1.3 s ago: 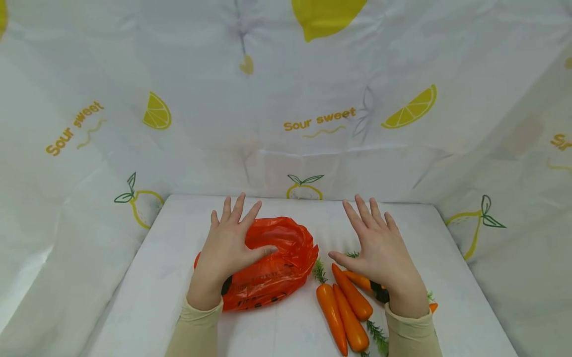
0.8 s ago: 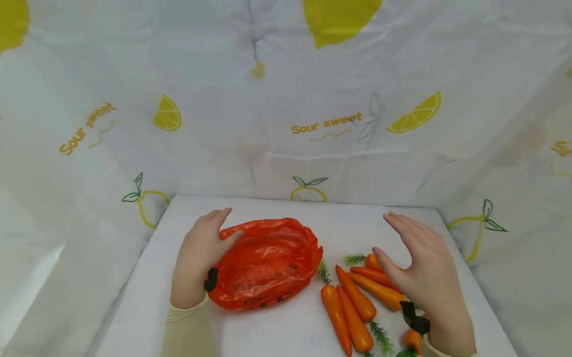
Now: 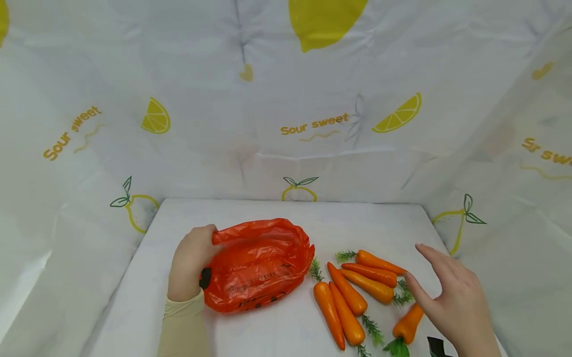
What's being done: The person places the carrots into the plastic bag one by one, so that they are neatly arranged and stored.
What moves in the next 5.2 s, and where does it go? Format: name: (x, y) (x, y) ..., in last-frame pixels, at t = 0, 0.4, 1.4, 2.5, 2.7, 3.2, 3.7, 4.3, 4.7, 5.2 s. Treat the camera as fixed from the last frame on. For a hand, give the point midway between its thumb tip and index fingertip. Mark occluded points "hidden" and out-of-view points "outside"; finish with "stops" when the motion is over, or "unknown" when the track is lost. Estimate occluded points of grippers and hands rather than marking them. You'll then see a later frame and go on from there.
carrot with broad leaves: (409, 323) (409, 323) (409, 323) (412, 331) (413, 332) (421, 311) (397, 279) (351, 249) (325, 238) (295, 236)
right hand: (418, 263) (417, 264) (415, 321) (410, 338) (412, 337) (419, 314) (401, 284) (358, 253) (331, 241) (300, 239)

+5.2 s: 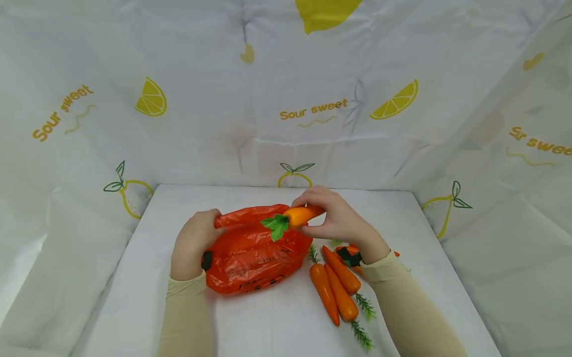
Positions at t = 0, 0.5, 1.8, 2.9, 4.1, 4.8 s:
carrot with broad leaves: (302, 214) (278, 215) (257, 239) (256, 253) (256, 261) (261, 258)
right hand: (300, 222) (279, 220) (256, 244) (256, 259) (256, 266) (264, 243)

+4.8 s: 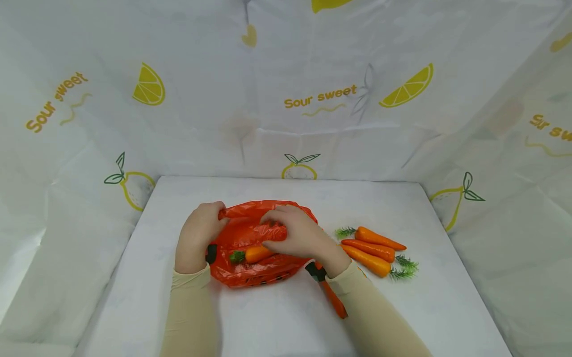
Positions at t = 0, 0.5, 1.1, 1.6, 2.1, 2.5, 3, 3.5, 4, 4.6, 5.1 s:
carrot with feathery leaves: (379, 239) (379, 239) (379, 239) (379, 239) (379, 239) (379, 239) (379, 239) (368, 233) (367, 231) (368, 230) (375, 223)
right hand: (268, 237) (308, 216) (370, 205) (392, 207) (390, 213) (381, 222) (374, 230) (370, 233) (370, 236) (371, 235) (377, 229)

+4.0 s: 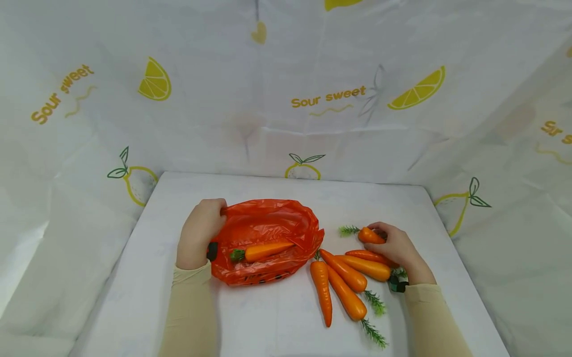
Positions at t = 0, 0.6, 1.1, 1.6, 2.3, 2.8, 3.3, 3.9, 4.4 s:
carrot with feathery leaves: (374, 236) (375, 236) (384, 229) (386, 223) (377, 220) (359, 218) (332, 214) (311, 213) (290, 213)
right hand: (372, 239) (374, 238) (380, 232) (383, 225) (379, 218) (362, 213) (338, 210) (319, 209) (297, 213)

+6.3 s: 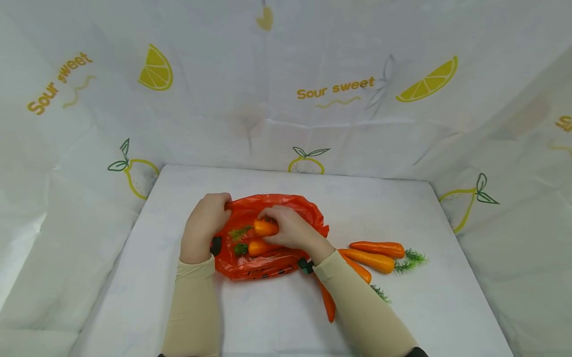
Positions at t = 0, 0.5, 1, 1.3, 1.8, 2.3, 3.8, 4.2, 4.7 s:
carrot with feathery leaves: (267, 227) (267, 230) (266, 231) (266, 231) (266, 232) (266, 235) (275, 238) stops
right hand: (266, 231) (266, 234) (265, 235) (266, 235) (265, 236) (265, 236) (296, 214) (315, 212) (341, 212)

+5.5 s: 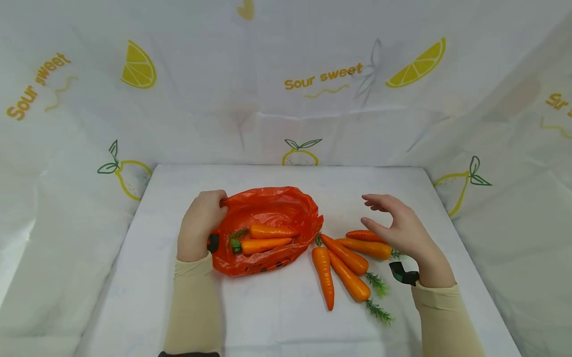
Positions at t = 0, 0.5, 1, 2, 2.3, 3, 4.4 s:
slim dark orange carrot: (366, 236) (366, 236) (366, 236) (371, 238) (371, 238) (378, 236) (382, 231)
right hand: (369, 210) (381, 217) (381, 226) (379, 236) (380, 238) (383, 236) (379, 215)

